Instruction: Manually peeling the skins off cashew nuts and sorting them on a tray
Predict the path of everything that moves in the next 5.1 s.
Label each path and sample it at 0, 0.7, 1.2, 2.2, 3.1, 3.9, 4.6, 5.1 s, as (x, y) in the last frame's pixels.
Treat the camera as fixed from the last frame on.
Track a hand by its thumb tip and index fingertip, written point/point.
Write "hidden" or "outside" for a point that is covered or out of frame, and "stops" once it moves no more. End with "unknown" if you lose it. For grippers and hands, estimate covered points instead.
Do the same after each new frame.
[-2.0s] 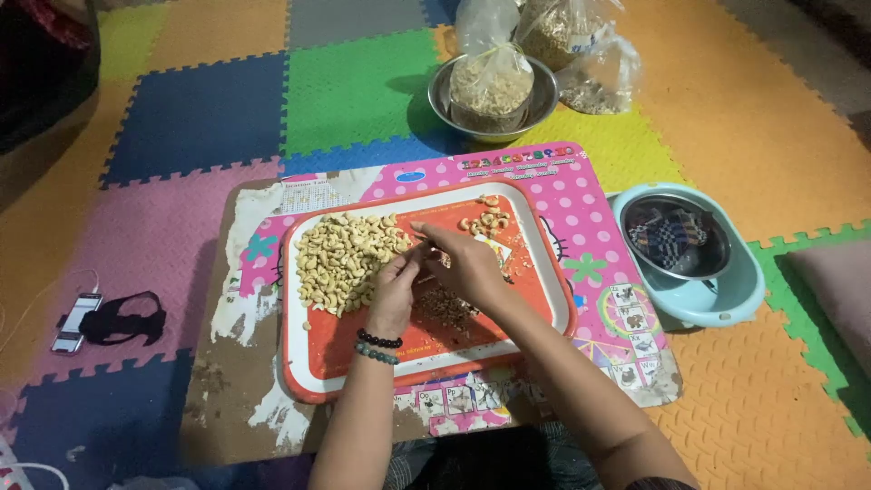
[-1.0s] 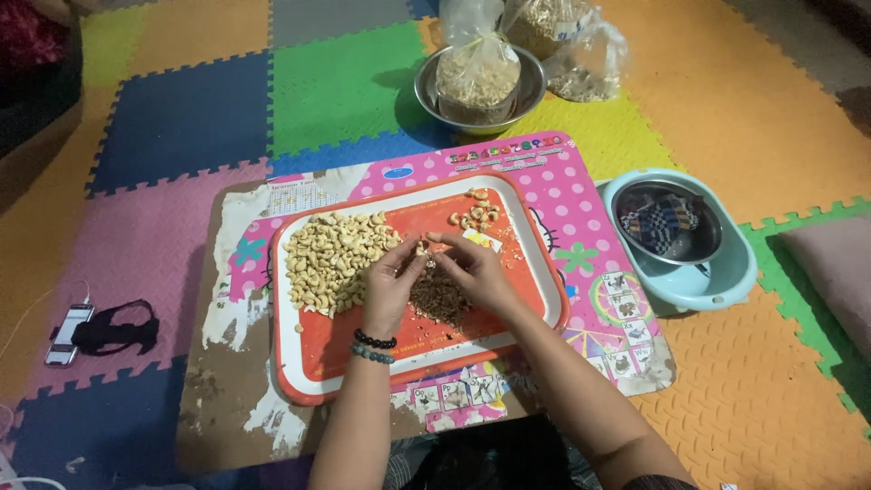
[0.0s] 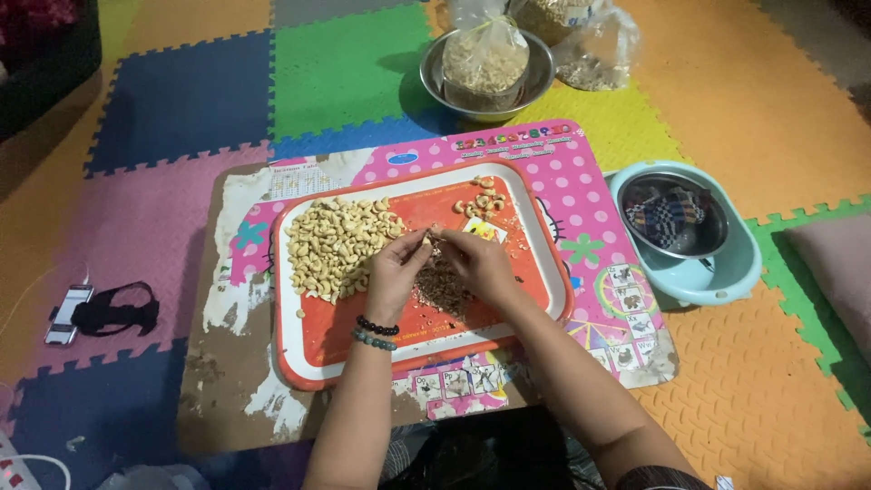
small peeling knife with dark handle: hidden hidden hidden hidden hidden hidden (467, 257) (503, 223)
left hand: (431, 245)/(426, 232) (428, 244)/(423, 235) (431, 250)/(420, 233) (433, 251)/(423, 235) (430, 248)/(424, 237) (434, 249)/(427, 236) (380, 233)/(359, 215) (419, 243)/(417, 235)
right hand: (446, 249)/(441, 234) (447, 250)/(440, 238) (440, 245)/(436, 231) (439, 253)/(436, 237) (439, 251)/(438, 239) (443, 246)/(442, 234) (446, 267)/(454, 234) (464, 213)/(455, 208)

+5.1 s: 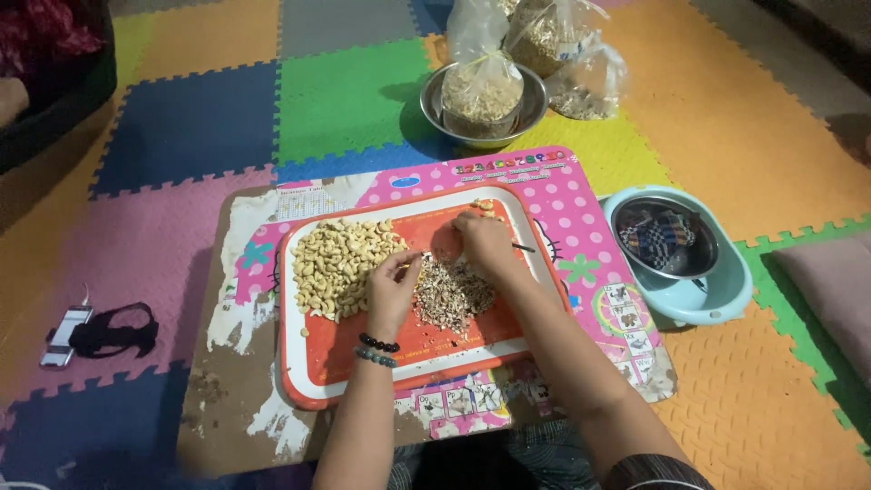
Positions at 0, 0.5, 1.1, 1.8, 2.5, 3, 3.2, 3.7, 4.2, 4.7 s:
small peeling knife with dark handle: (501, 244) (470, 275) (469, 274) (469, 274) hidden hidden hidden hidden hidden (496, 244)
left hand: (421, 262)/(419, 254) (423, 265)/(419, 258) (420, 262)/(420, 249) (425, 264)/(420, 255) (424, 263)/(422, 254) (425, 263)/(422, 258) (424, 263)/(422, 258) (425, 262)/(423, 258) (429, 271)/(419, 258) (387, 254)/(363, 232)
right hand: (463, 234)/(454, 229) (423, 276)/(432, 244) (435, 266)/(432, 247) (440, 265)/(436, 257) (441, 267)/(435, 250) (437, 267)/(436, 252) (440, 269)/(435, 254) (441, 262)/(438, 253) (439, 264)/(437, 252) (490, 237)/(500, 201)

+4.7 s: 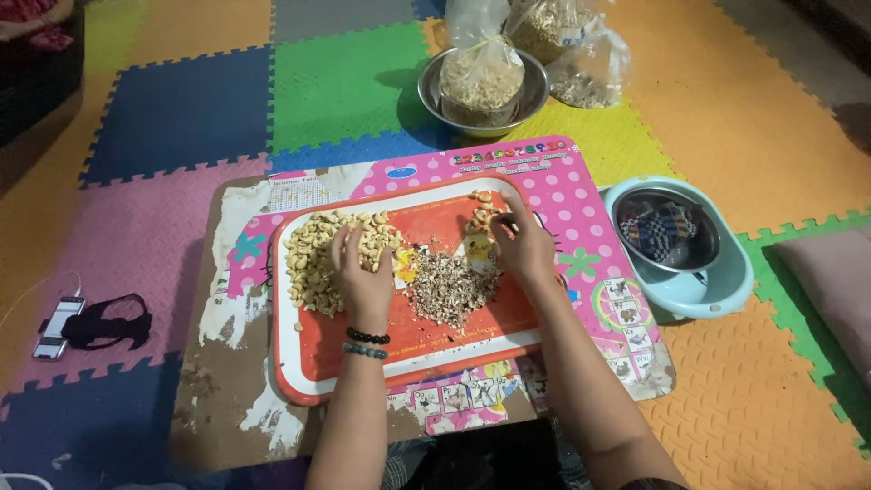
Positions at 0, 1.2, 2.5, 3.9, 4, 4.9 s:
small peeling knife with dark handle: (498, 235) (471, 240) (443, 263) (446, 260) (446, 260) hidden
left hand: (386, 245)/(362, 223) (435, 263)/(434, 253) (424, 261)/(422, 250) (426, 260)/(424, 250) (425, 261)/(423, 248) (432, 264)/(426, 249)
right hand: (493, 228)/(503, 192) (467, 254)/(471, 218) (435, 264)/(432, 247) (437, 258)/(431, 247) (435, 264)/(431, 246) (438, 254)/(437, 244)

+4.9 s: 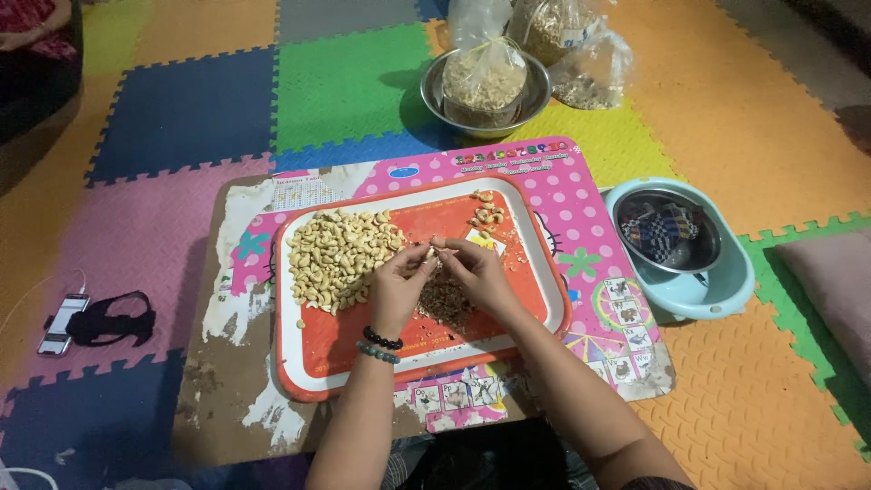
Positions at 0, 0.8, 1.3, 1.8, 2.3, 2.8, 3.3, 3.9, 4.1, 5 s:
small peeling knife with dark handle: hidden hidden hidden (483, 244) (477, 233) (465, 243) (467, 255) (468, 269) stops
cashew nut: hidden hidden hidden hidden (481, 221) (442, 248) (429, 248) stops
left hand: (433, 263)/(427, 248) (430, 262)/(420, 244) (427, 260)/(421, 243) (404, 260)/(401, 248) (453, 282)/(455, 262) (436, 255)/(436, 243) (420, 249)/(422, 240) (430, 254)/(426, 240) stops
right hand: (439, 253)/(437, 243) (441, 259)/(435, 248) (439, 261)/(434, 248) (451, 257)/(448, 240) (488, 237)/(486, 218) (438, 260)/(448, 218) (436, 259)/(431, 243) stops

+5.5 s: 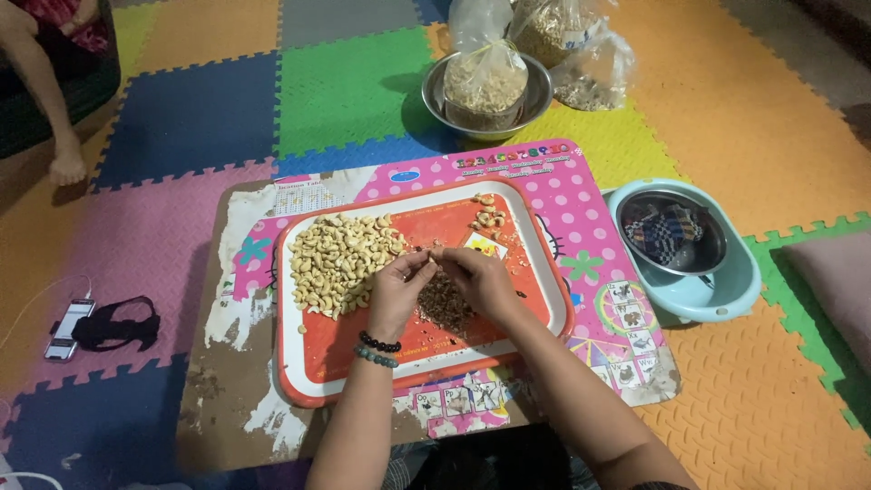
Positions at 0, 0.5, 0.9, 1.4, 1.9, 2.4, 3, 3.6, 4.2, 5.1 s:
small peeling knife with dark handle: (474, 272) (473, 273) (484, 260) (498, 245) (511, 230) (474, 239) hidden hidden hidden hidden
cashew nut: hidden hidden hidden hidden hidden (481, 223) (443, 257) (433, 258) stops
left hand: (436, 266)/(430, 254) (438, 266)/(431, 254) (440, 267)/(434, 255) (440, 264)/(435, 252) (408, 259)/(392, 236) (426, 264)/(422, 248) (436, 265)/(436, 255) (430, 260)/(426, 252) stops
right hand: (444, 263)/(438, 252) (447, 264)/(440, 255) (445, 263)/(442, 256) (447, 259)/(443, 249) (510, 221)/(520, 192) (484, 240)/(485, 212) (450, 259)/(455, 225) (440, 264)/(435, 245) (445, 258)/(441, 251) (444, 264)/(440, 252)

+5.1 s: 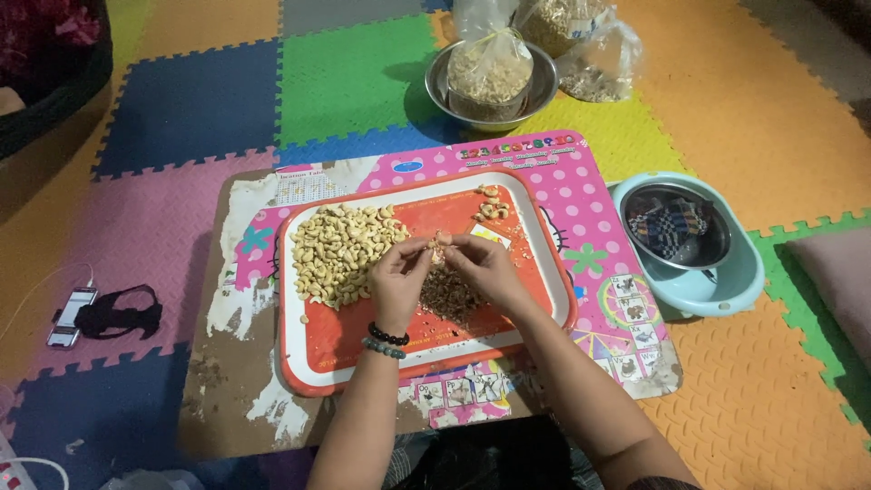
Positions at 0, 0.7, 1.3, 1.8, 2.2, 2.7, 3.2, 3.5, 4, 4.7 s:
small peeling knife with dark handle: hidden hidden (476, 235) (479, 242) (465, 254) hidden hidden hidden hidden hidden
left hand: (431, 251)/(426, 241) (428, 254)/(428, 247) (405, 244)/(401, 230) (434, 252)/(437, 246) (439, 254)/(441, 255) (434, 250)/(439, 254) (420, 242)/(423, 240) (430, 244)/(428, 233) (435, 248)/(431, 237) (437, 250)/(435, 239)
right hand: (444, 254)/(441, 241) (438, 258)/(437, 240) (481, 232)/(477, 199) (461, 246)/(464, 215) (446, 259)/(446, 225) (438, 253)/(448, 226) (444, 253)/(441, 236) (443, 252)/(439, 233) (445, 253)/(441, 240) (444, 252)/(444, 240)

